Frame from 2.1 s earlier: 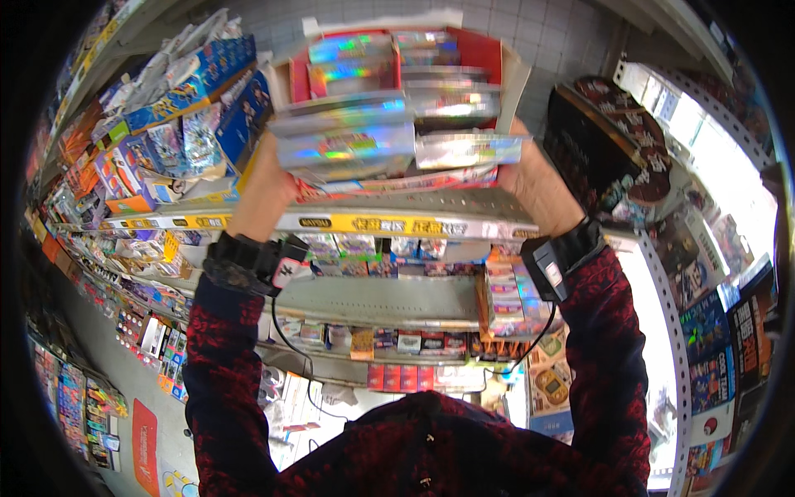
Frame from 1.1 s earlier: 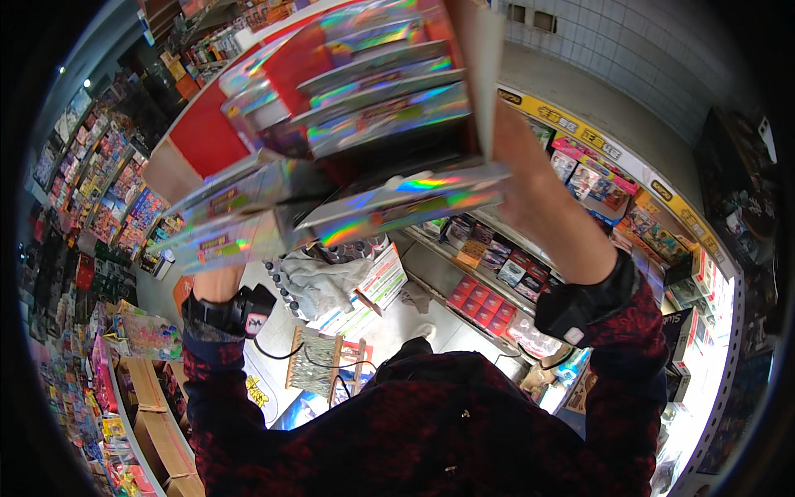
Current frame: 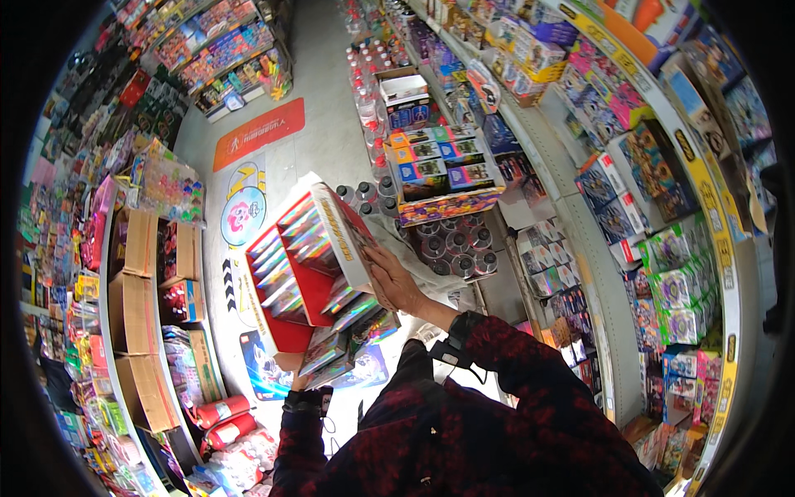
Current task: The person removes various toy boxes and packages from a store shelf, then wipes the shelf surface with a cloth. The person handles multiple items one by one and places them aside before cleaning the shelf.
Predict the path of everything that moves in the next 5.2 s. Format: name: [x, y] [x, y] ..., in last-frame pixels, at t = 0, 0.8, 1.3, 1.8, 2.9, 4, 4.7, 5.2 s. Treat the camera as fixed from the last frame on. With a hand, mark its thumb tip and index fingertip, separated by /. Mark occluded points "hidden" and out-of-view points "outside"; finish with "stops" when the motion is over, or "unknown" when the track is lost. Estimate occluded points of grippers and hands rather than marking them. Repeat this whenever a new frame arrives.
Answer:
red and white display box of holographic packs: [317, 283] [361, 273] [361, 267] [368, 237] [363, 217] stops
colorful display tray of small toy boxes: [443, 171] [442, 169] [446, 162] [481, 182] [516, 285] [504, 375] [513, 363] [515, 360]
left hand: [308, 345]/[314, 340] [316, 314]/[328, 301] [336, 311]/[331, 298] [324, 275]/[321, 261] [291, 232]/[278, 220] [394, 371]/[409, 363] [407, 369]/[421, 361] [456, 405]/[475, 400]
right hand: [372, 269]/[367, 247] [439, 196]/[442, 206] [468, 190]/[461, 192] [522, 191]/[516, 187] [550, 323]/[554, 305] [484, 385]/[488, 390] [509, 372]/[507, 372] [574, 417]/[558, 420]

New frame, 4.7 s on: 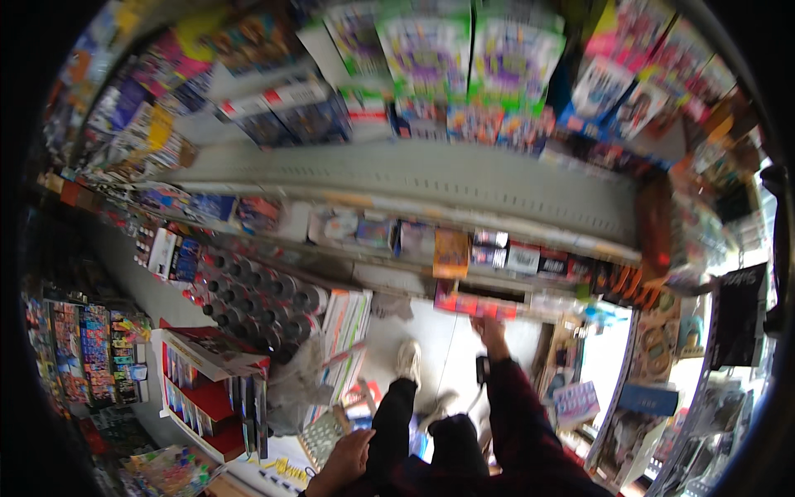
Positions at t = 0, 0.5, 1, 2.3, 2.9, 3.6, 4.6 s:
left hand: [370, 448]/[372, 430] [428, 444]/[437, 424] [452, 428]/[464, 396] [134, 29]/[120, 13] unknown
right hand: [485, 311]/[484, 315] [553, 332]/[542, 353] unknown

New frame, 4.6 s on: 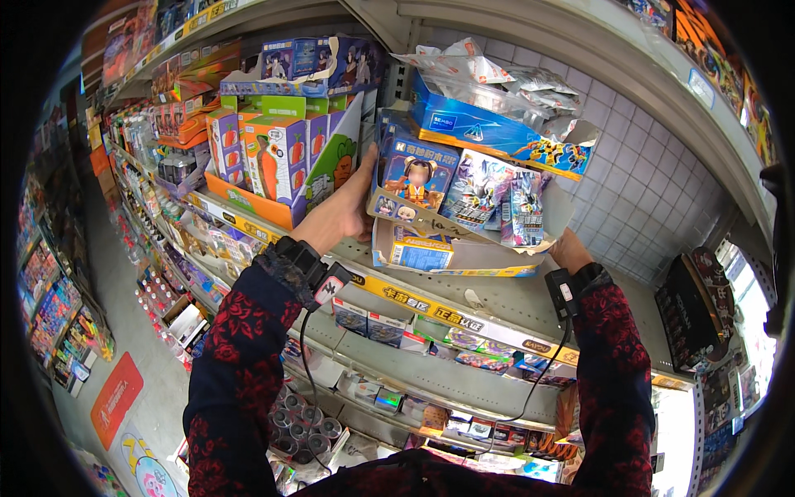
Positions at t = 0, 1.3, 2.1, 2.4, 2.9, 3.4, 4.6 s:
stack of blue display boxes with foil toy packets: [482, 168] [458, 270] [275, 376] [260, 357] [294, 362] [295, 403] [297, 422]
left hand: [373, 143]/[405, 184] [278, 242]/[351, 252] [182, 453]/[219, 462] [173, 420]/[200, 425] [209, 362]/[226, 367] [231, 364]/[244, 368] [230, 369]/[235, 364]
right hand: [548, 201]/[530, 200] [561, 215]/[542, 210] [386, 308]/[365, 304] [350, 340]/[336, 338] [353, 377]/[343, 378] [349, 414]/[341, 417] [354, 392]/[351, 391]

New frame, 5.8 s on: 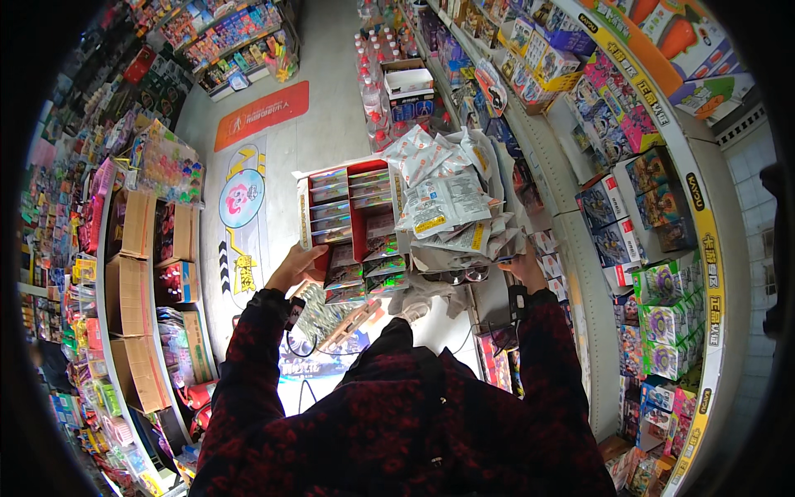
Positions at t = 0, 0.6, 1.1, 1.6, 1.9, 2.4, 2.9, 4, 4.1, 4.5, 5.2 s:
red and white display box of holographic packs: [352, 230] [342, 215] stops
left hand: [324, 249]/[323, 242] [280, 257]/[288, 274] [522, 353]/[527, 350] [635, 306]/[644, 293] [670, 210]/[683, 177] [670, 174]/[679, 135] [660, 137]/[668, 107] [508, 376]/[528, 365] [501, 391]/[520, 383] [479, 406]/[494, 406] [398, 399]/[402, 394]
right hand: [512, 244]/[509, 233] [550, 297]/[554, 293] [520, 396]/[523, 381] [772, 254]/[770, 232] unknown

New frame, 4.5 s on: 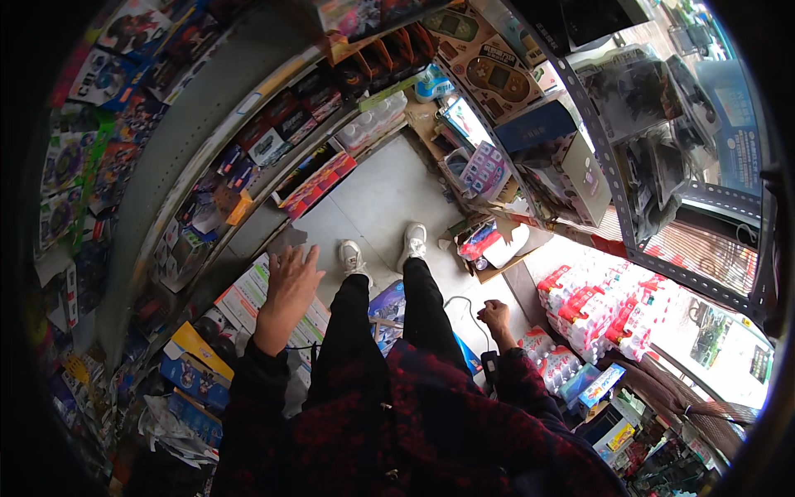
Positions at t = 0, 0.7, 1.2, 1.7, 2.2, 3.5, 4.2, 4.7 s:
gray cloth: [288, 239] [288, 239] [288, 239] [295, 237] [357, 247] hidden hidden hidden
left hand: [319, 272]/[312, 246] [395, 295]/[389, 289] [296, 275]/[296, 273] [300, 251]/[300, 255] [342, 273]/[354, 257] unknown
right hand: [486, 300]/[482, 301] [443, 256]/[444, 258] [466, 239]/[464, 241] [454, 239]/[453, 241] [383, 237]/[378, 211] unknown

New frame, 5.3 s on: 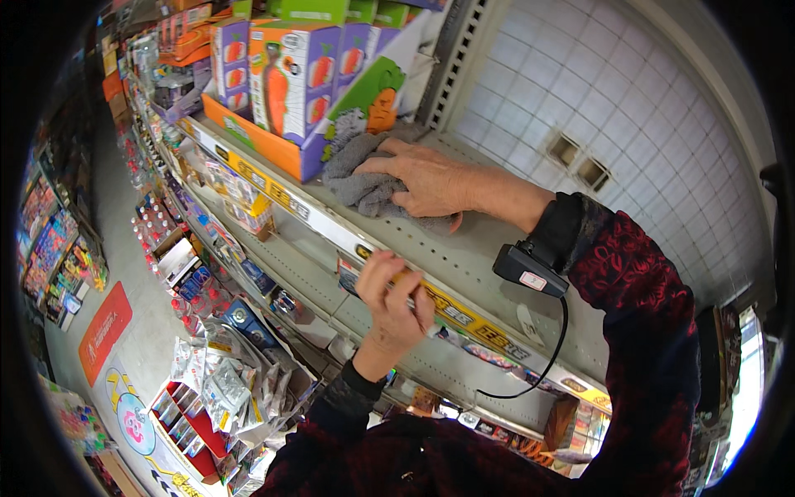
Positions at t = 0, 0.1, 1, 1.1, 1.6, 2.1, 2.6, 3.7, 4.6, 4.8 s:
gray cloth: [369, 174] [386, 189] [621, 308] [622, 274] [427, 153] [608, 266] [425, 172] [487, 254] [638, 257] [539, 226]
left hand: [419, 284]/[415, 271] [418, 283]/[410, 270] [482, 311]/[490, 302] [517, 341]/[524, 334] [534, 345]/[532, 339] [523, 342]/[531, 335] [522, 343]/[530, 336] [509, 340]/[511, 330] [546, 357]/[548, 347] [542, 358]/[545, 349]
right hand: [402, 194]/[361, 171] [423, 214]/[381, 195] [638, 328]/[623, 324] [640, 293]/[622, 280] [425, 166]/[418, 144] [610, 292]/[604, 264] [433, 190]/[413, 160] [497, 300]/[479, 266] [636, 286]/[639, 257] [544, 259]/[541, 223]

